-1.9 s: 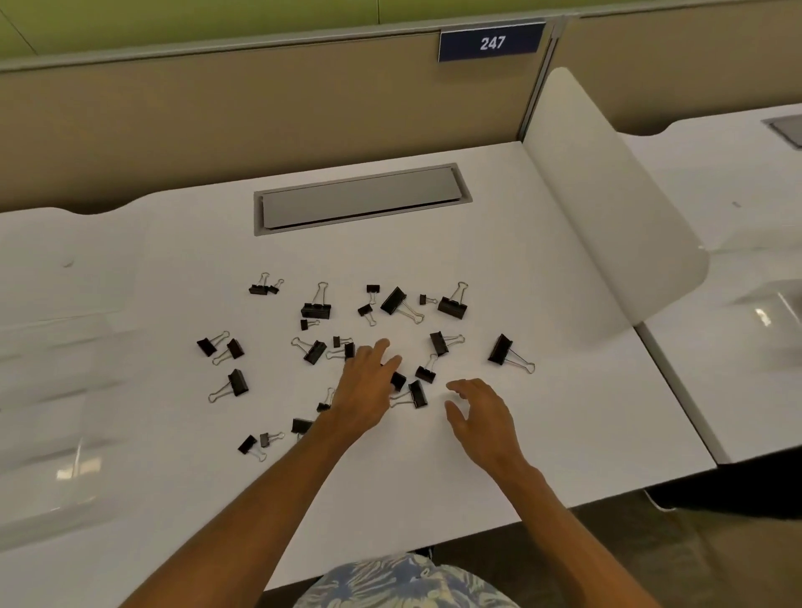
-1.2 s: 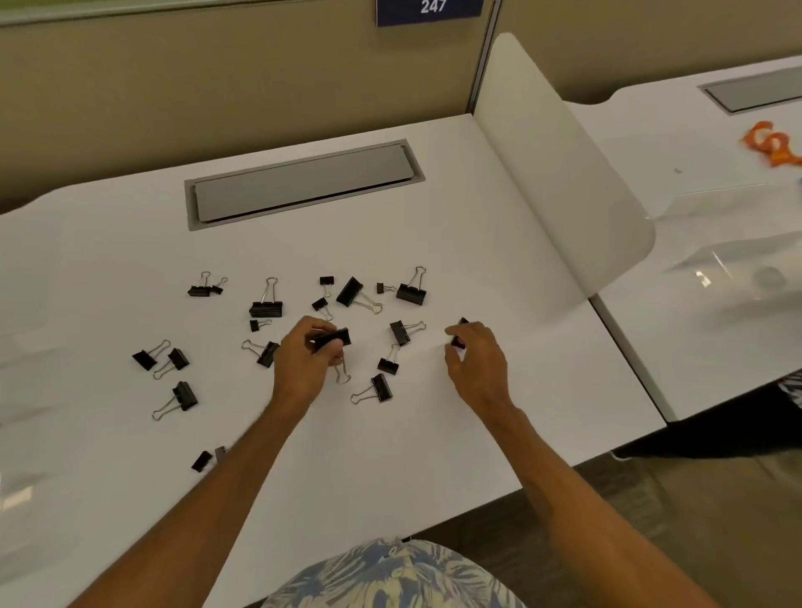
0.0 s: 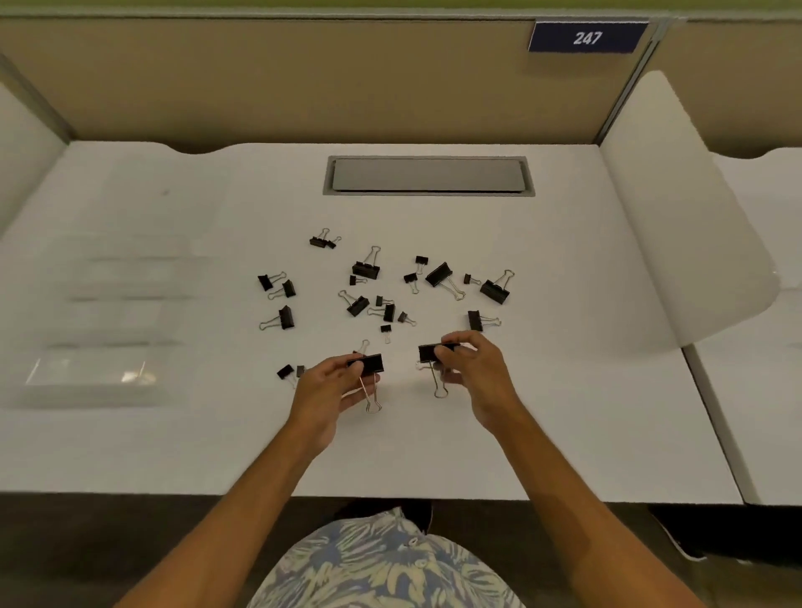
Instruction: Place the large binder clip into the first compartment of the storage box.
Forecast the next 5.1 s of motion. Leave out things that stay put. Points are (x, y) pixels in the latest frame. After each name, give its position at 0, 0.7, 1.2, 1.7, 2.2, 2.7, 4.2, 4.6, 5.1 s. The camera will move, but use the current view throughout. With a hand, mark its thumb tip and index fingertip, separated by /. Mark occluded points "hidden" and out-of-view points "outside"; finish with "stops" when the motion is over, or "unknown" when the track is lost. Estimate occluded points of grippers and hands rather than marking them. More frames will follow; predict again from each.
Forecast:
large black binder clip: (368, 369) (184, 433) (12, 474) outside (7, 285) (71, 245) (95, 264) stops
large black binder clip: (434, 357) (268, 405) (88, 448) (53, 357) (71, 284) (88, 241) (115, 263) stops
left hand: (361, 368)/(362, 360) (163, 439)/(168, 427) outside outside outside (42, 243)/(46, 231) (40, 271)/(42, 253) (44, 297)/(44, 270) (29, 374)/(39, 337)
right hand: (439, 351)/(443, 343) (262, 402)/(270, 389) (76, 447)/(85, 431) (34, 354)/(60, 344) (61, 277)/(74, 271) (82, 236)/(95, 232) (102, 268)/(106, 257) (105, 296)/(116, 276) (94, 375)/(117, 341)

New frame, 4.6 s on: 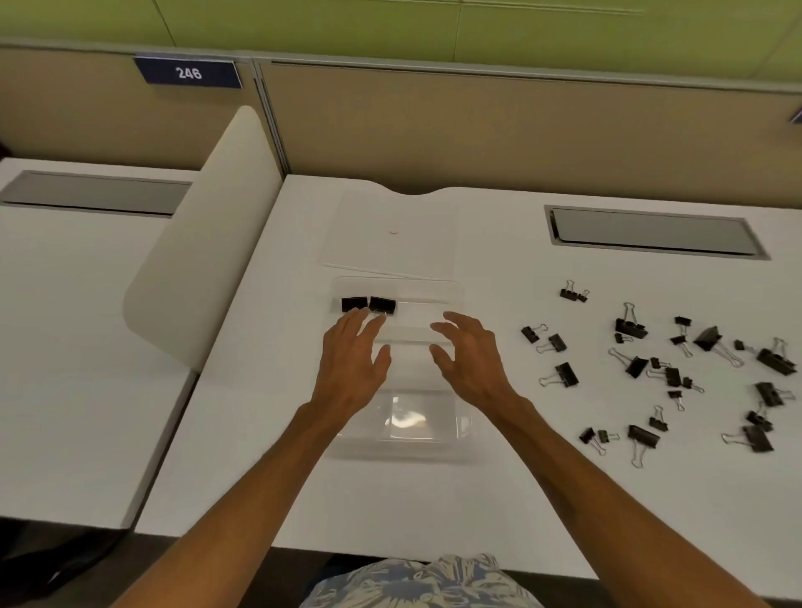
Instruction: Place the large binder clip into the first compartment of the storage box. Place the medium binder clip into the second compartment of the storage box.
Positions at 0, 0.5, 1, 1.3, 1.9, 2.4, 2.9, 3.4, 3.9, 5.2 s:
large black binder clip: (630, 327) (630, 327) (630, 327) (630, 327) (630, 327) (630, 327) (630, 327) (630, 327) (631, 328) (631, 368)
large black binder clip: (709, 338) (709, 338) (709, 338) (709, 338) (709, 338) (709, 338) (709, 338) (707, 340) (715, 331) (709, 381)
left hand: (389, 348)/(379, 319) (430, 438)/(428, 397) (514, 507)/(513, 452) (601, 499)/(598, 447) (713, 462)/(700, 418) (692, 416)/(692, 381) (678, 373)/(674, 340) (659, 348)/(649, 320) (657, 328)/(630, 308) (658, 364)/(657, 362)
right hand: (436, 349)/(437, 328) (482, 442)/(492, 404) (578, 520)/(589, 475) (661, 513)/(668, 470) (788, 482)/(782, 444) (784, 449)/(781, 419) (758, 392)/(754, 375) (718, 346)/(719, 318) (717, 334)/(723, 317) (727, 366)/(719, 362)

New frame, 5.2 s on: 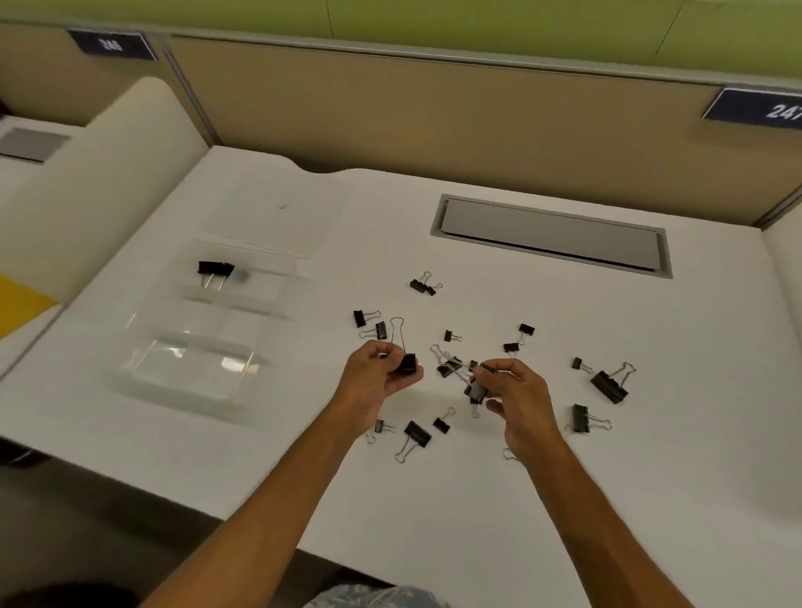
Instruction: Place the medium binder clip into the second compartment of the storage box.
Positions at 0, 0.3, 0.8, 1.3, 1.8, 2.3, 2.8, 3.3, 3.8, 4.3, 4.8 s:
large black binder clip: (403, 360) (347, 383) (220, 414) (113, 419) (125, 351) (157, 306) (197, 268) (219, 288) (205, 284) (202, 282) (199, 280)
large black binder clip: (479, 386) (416, 388) (273, 414) (159, 418) (170, 354) (194, 315) (197, 295) (214, 288) stops
left hand: (404, 356)/(404, 355) (338, 389)/(349, 380) (186, 426)/(205, 416) (57, 436)/(83, 416) (82, 359)/(93, 352) (118, 304)/(120, 296) (173, 257)/(171, 249) (189, 265)/(195, 260) (171, 249)/(181, 246) (168, 248)/(178, 245) (188, 281)/(201, 263)
right hand: (476, 371)/(481, 367) (420, 387)/(417, 377) (274, 417)/(270, 409) (155, 422)/(151, 415) (162, 355)/(168, 351) (183, 314)/(202, 293) (188, 291)/(204, 260) (207, 281)/(218, 252) (210, 266)/(210, 243) (214, 264)/(218, 248) (233, 303)/(246, 290)

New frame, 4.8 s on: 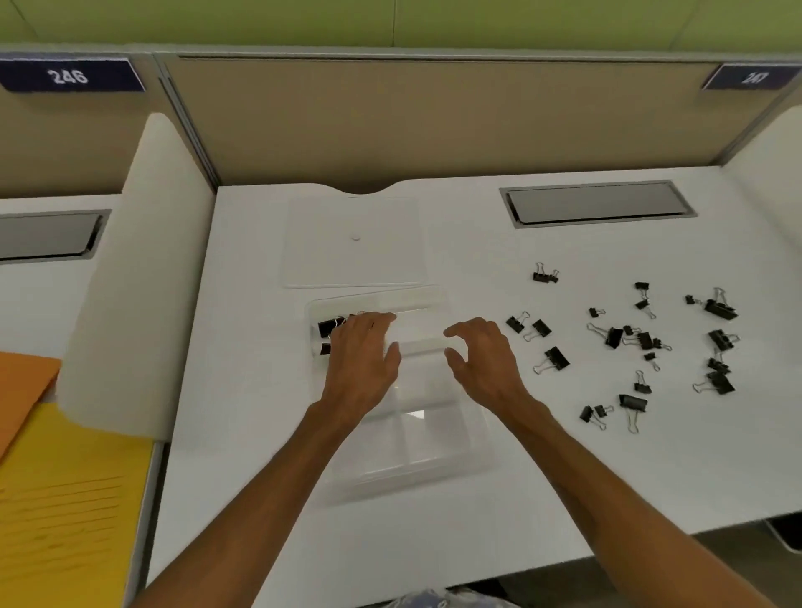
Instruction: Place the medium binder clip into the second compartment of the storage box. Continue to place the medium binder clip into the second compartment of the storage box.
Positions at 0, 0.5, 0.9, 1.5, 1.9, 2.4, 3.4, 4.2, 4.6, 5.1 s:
large black binder clip: (719, 308) (719, 308) (719, 308) (719, 308) (719, 308) (721, 307) (743, 317) (705, 349) (646, 366) (519, 365)
left hand: (393, 345)/(391, 321) (546, 414)/(531, 375) (672, 474)/(647, 429) (723, 424)/(706, 390) (723, 371)/(703, 346) (732, 342)/(715, 321) (780, 303)/(752, 300) (738, 349)/(726, 343) (671, 367)/(662, 357) (492, 389)/(484, 377)
right hand: (450, 350)/(449, 333) (591, 416)/(584, 389) (736, 490)/(730, 446) (794, 441)/(787, 410) (781, 374)/(772, 357) (751, 324)/(747, 310) (771, 326)/(773, 289) (759, 340)/(749, 335) (689, 367)/(677, 357) (552, 362)/(543, 360)

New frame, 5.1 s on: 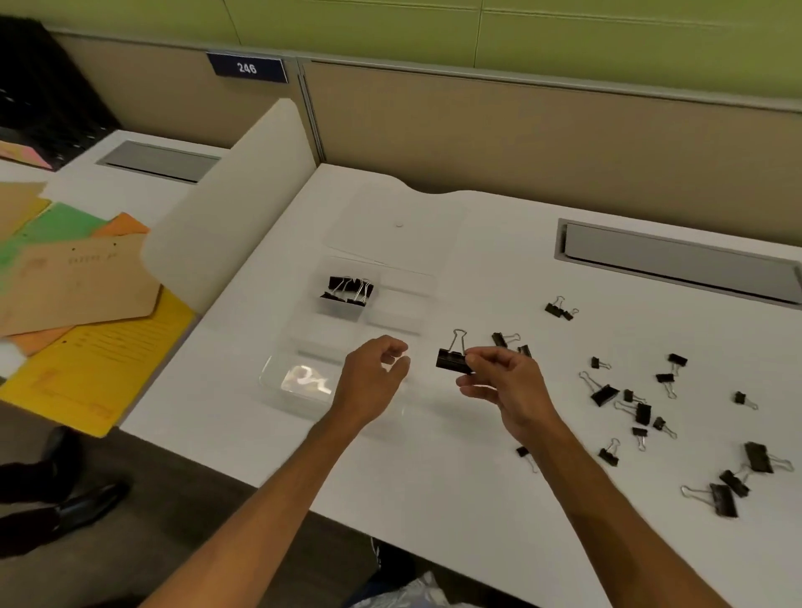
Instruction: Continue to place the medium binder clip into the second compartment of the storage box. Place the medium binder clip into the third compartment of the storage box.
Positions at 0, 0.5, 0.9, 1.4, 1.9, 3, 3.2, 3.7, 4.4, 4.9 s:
large black binder clip: (454, 359) (396, 328) (361, 298) (353, 288) stops
medium black binder clip: (523, 387) (523, 387) (523, 387) (523, 387) (523, 387) (523, 387) (523, 387) (526, 389) (562, 400) (568, 405)
left hand: (404, 358)/(405, 348) (334, 332)/(330, 315) (311, 304)/(309, 286) (309, 282)/(313, 264) (323, 284)/(329, 266) (514, 435)/(519, 403) (528, 428)/(524, 387) (537, 399)/(527, 369) (578, 408)/(564, 395) (568, 410)/(567, 394)
right hand: (470, 359)/(468, 357) (407, 330)/(408, 325) (371, 299)/(375, 292) (358, 278)/(352, 278) (369, 278)/(367, 274) (580, 464)/(576, 449) (592, 472)/(589, 457) (598, 463)/(594, 449) (624, 420)/(627, 406) (595, 404)/(609, 387)

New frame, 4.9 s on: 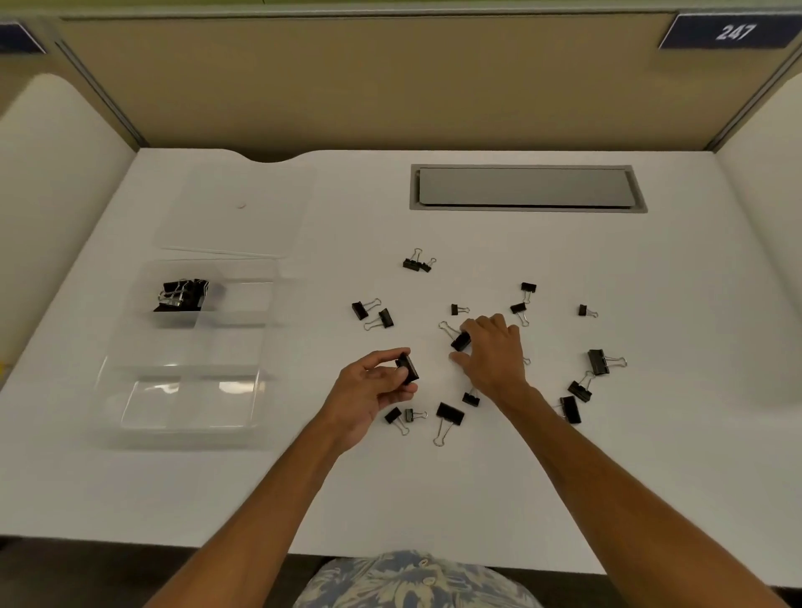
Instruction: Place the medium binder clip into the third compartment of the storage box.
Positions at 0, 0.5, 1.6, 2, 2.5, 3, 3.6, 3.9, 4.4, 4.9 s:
medium black binder clip: (406, 367) (395, 367) (218, 320) (227, 293) (229, 306) (237, 307) stops
medium black binder clip: (460, 340) (457, 339) (279, 317) (259, 299) (247, 293) (240, 290) (249, 298) (253, 303) (261, 310) (261, 310)
left hand: (404, 373)/(408, 355) (393, 373)/(391, 365) (208, 322)/(212, 321) (225, 289)/(222, 281) (225, 279)/(232, 277) (200, 287)/(209, 280) (222, 287)/(231, 283) (274, 302)/(283, 298) (404, 349)/(412, 344) (458, 372)/(461, 354)
right hand: (453, 352)/(465, 332) (443, 358)/(454, 332) (282, 314)/(284, 304) (265, 295)/(262, 286) (252, 288)/(255, 283) (240, 279)/(246, 282) (275, 291)/(272, 286) (337, 314)/(332, 309) (474, 356)/(466, 348) (515, 355)/(516, 341)

